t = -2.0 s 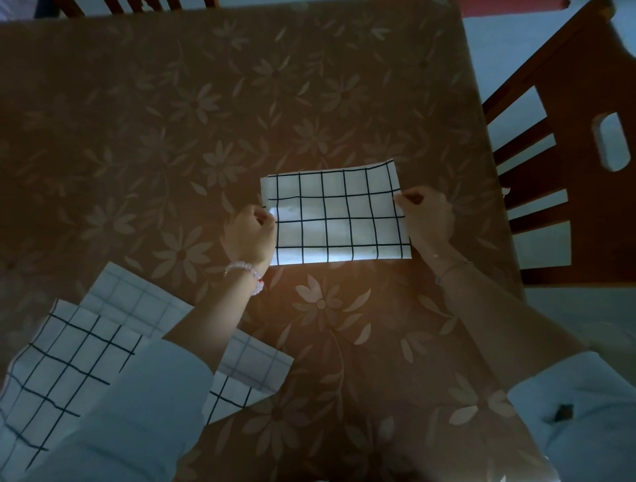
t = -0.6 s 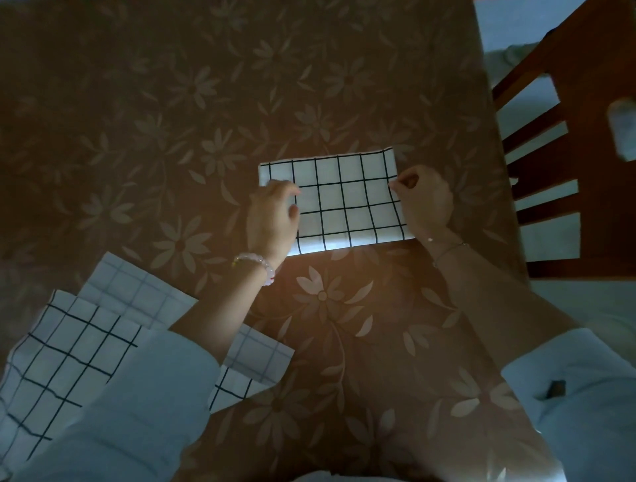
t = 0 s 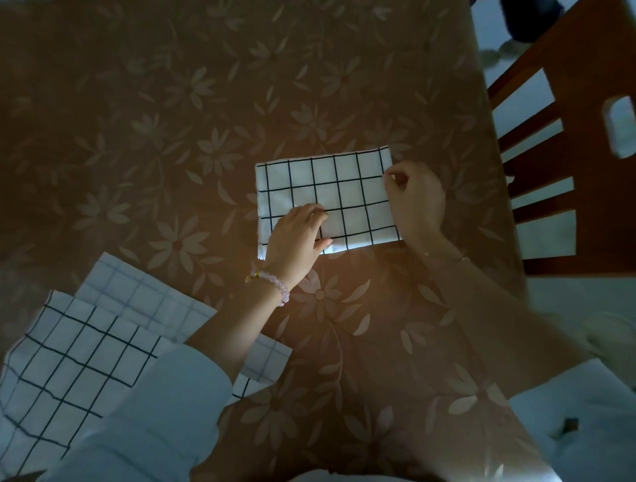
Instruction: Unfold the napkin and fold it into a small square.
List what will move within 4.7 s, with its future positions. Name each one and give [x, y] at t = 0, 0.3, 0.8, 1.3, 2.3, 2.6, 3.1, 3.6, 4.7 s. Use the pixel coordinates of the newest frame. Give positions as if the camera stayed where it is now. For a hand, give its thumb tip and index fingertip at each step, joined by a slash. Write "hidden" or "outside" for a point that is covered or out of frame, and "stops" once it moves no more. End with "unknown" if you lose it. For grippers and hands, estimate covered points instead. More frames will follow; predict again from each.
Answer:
left hand: [326, 241]/[321, 220] [329, 241]/[323, 218] [326, 244]/[321, 220] [327, 247]/[321, 220] [325, 252]/[325, 214] [331, 242]/[330, 212] [334, 276]/[329, 243] [274, 275]/[274, 251] [320, 272]/[325, 262]
right hand: [390, 175]/[388, 174] [370, 225]/[366, 214] [404, 228]/[403, 228] [398, 230]/[397, 235] [368, 263]/[371, 237] [391, 259]/[397, 233] [395, 261]/[398, 233] [395, 258]/[396, 233] [406, 249]/[404, 250]

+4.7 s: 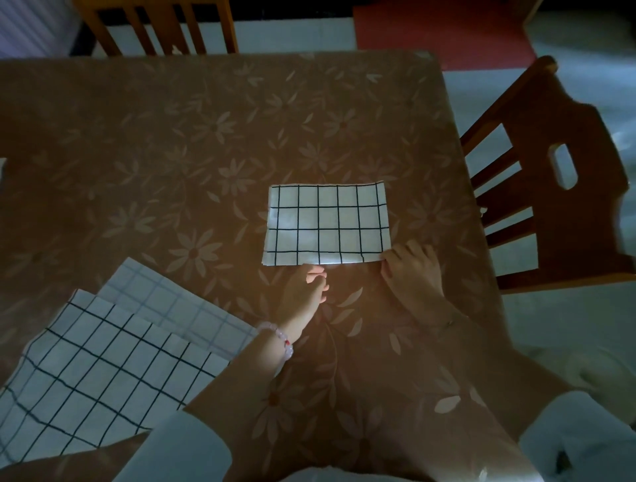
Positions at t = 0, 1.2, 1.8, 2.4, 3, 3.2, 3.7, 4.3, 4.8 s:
white black-checked napkin: [327, 224] [362, 290] [365, 312] [368, 315] [354, 296] [352, 292] [350, 300] [354, 293] [354, 294]
left hand: [319, 276]/[323, 269] [327, 317]/[330, 297] [304, 335]/[330, 323] [310, 344]/[322, 335] [304, 316]/[307, 309] [305, 316]/[307, 318] [302, 309]/[301, 317] [309, 308]/[305, 309] [306, 303]/[304, 306]
right hand: [394, 261]/[392, 263] [423, 317]/[425, 299] [416, 359]/[418, 337] [419, 346]/[415, 330] [394, 348]/[396, 316] [396, 333]/[396, 336] [394, 314]/[394, 317] [397, 299]/[397, 308] [396, 298]/[398, 311]

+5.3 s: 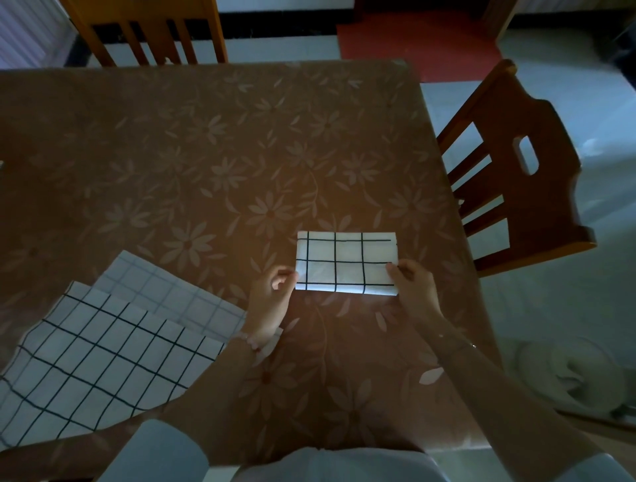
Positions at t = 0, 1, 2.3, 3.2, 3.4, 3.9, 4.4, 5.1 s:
white black-checked napkin: [347, 262] [364, 305] [356, 277] [355, 278] [354, 277] [358, 280] stops
left hand: [297, 273]/[298, 272] [305, 325]/[314, 303] [312, 288]/[309, 300] [312, 285]/[304, 295] [309, 280]/[301, 289] [334, 332]/[340, 303] [318, 335]/[315, 307] [300, 295]/[311, 282]
right hand: [389, 264]/[388, 274] [414, 328]/[402, 321] [395, 277]/[395, 273] [396, 278]/[406, 275] [389, 275]/[386, 268] [347, 318]/[348, 300] [377, 320]/[387, 300] [373, 318]/[365, 299]

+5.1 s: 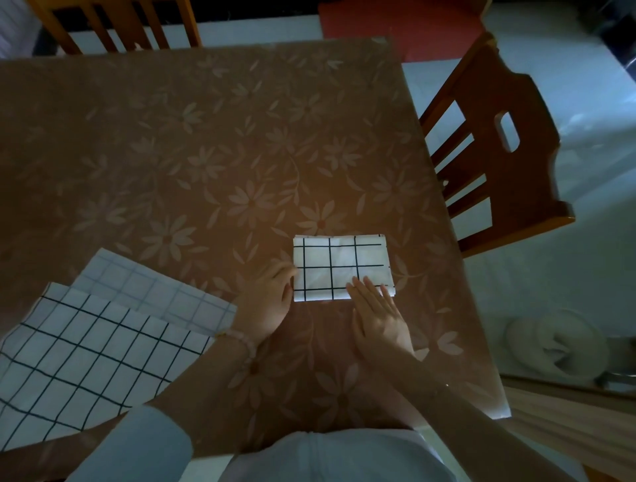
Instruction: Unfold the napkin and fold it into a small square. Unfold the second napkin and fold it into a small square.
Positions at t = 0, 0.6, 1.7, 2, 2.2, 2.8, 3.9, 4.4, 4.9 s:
white black-checked napkin: [342, 267] [343, 267] [373, 288] [383, 308] [387, 320] [392, 327] [376, 330] stops
left hand: [285, 284]/[296, 270] [311, 246]/[308, 233] [329, 316]/[338, 308] [338, 337]/[352, 338] [337, 351]/[355, 349] [334, 349]/[350, 345] [182, 321]/[190, 326] [106, 379]/[114, 383] outside
right hand: [358, 303]/[350, 285] [358, 293]/[353, 289] [402, 312]/[404, 293] [415, 331]/[415, 314] [426, 340]/[421, 329] [437, 337]/[427, 331] [249, 296]/[249, 299] [184, 321]/[180, 329] [32, 423]/[19, 447]

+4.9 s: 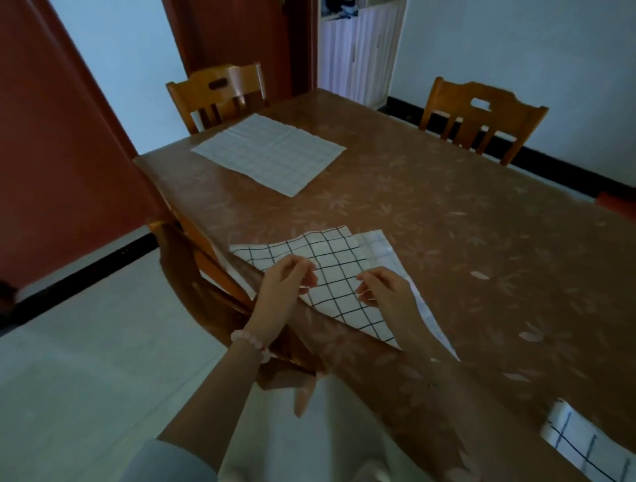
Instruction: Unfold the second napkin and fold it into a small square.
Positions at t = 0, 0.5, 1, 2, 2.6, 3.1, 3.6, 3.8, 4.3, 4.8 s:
left hand: [306, 260]/[315, 270] [41, 241]/[55, 247] outside/[11, 201] [104, 104]/[105, 105] [184, 108]/[187, 112] [226, 120]/[226, 120] [223, 153]/[237, 144] [212, 149]/[233, 144] [210, 152]/[232, 150] [214, 161]/[232, 152]
right hand: [364, 276]/[356, 281] [159, 244]/[150, 245] [97, 198]/[85, 197] [149, 130]/[140, 123] [215, 134]/[212, 129] [249, 143]/[248, 138] [245, 160]/[262, 155] [237, 155]/[261, 157] [228, 159]/[253, 161] [234, 168]/[253, 163]

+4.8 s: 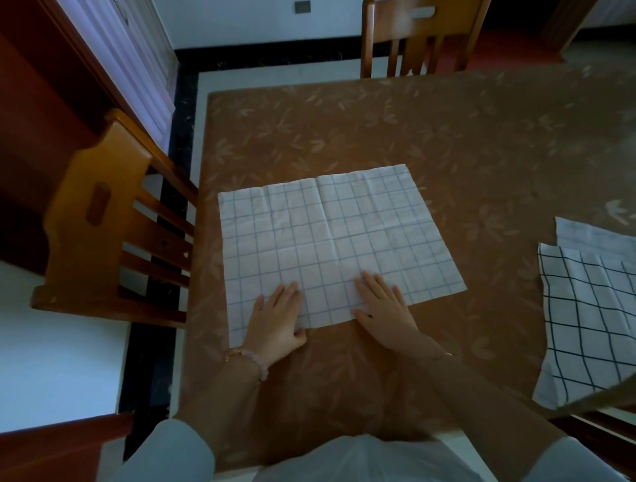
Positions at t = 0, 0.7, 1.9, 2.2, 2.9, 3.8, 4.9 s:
white black-checked napkin: [333, 245] [332, 244] [326, 278] [329, 279] [327, 264] [327, 262] [326, 257]
left hand: [306, 325]/[301, 286] [273, 315]/[280, 310] [208, 292]/[212, 283] [217, 279]/[220, 276] [221, 238]/[224, 246] [222, 236]/[220, 241] [334, 295]/[331, 278]
right hand: [354, 305]/[358, 273] [412, 288]/[389, 263] [439, 264]/[447, 268] [439, 260]/[443, 265] [428, 233]/[440, 243] [427, 236]/[439, 243] [335, 286]/[332, 269]

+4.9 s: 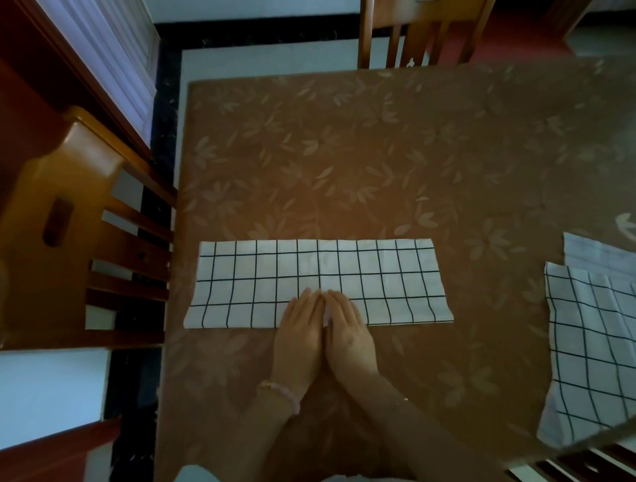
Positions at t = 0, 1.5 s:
left hand: [327, 325]/[324, 303] [224, 246]/[225, 236]
right hand: [329, 316]/[325, 296] [290, 250]/[294, 232]

